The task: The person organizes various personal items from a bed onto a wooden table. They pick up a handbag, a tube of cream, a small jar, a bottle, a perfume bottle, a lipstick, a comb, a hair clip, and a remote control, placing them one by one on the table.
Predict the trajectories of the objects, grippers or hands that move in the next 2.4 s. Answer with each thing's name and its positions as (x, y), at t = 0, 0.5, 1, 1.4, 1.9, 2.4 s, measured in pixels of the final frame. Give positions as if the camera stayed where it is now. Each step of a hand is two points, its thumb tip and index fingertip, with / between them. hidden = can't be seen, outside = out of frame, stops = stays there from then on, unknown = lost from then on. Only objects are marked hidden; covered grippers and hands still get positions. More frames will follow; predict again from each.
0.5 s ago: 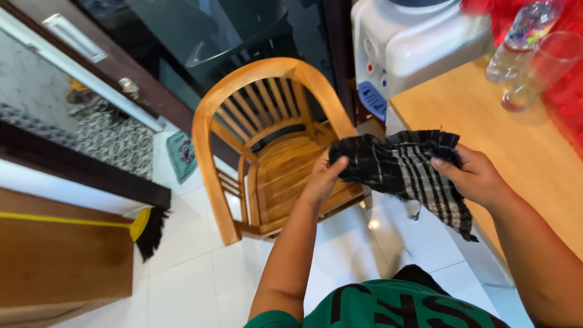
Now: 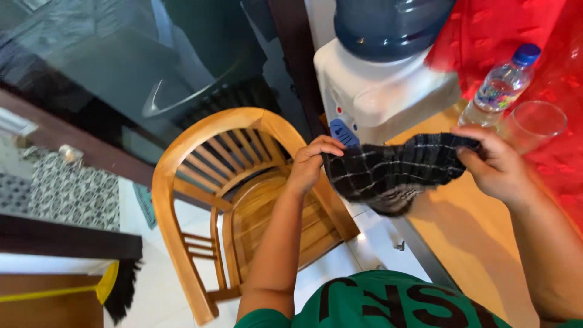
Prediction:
black plaid cloth: (395, 171) (501, 194) (523, 275) (484, 272) (455, 237) (337, 172)
left hand: (321, 163)/(339, 157) (417, 193)/(442, 158) (474, 219)/(493, 212) (432, 257)/(443, 245) (428, 231)/(449, 200) (304, 179)/(305, 161)
right hand: (458, 154)/(456, 130) (534, 175)/(533, 154) outside (520, 308)/(524, 288) (462, 242)/(463, 224) (336, 172)/(330, 149)

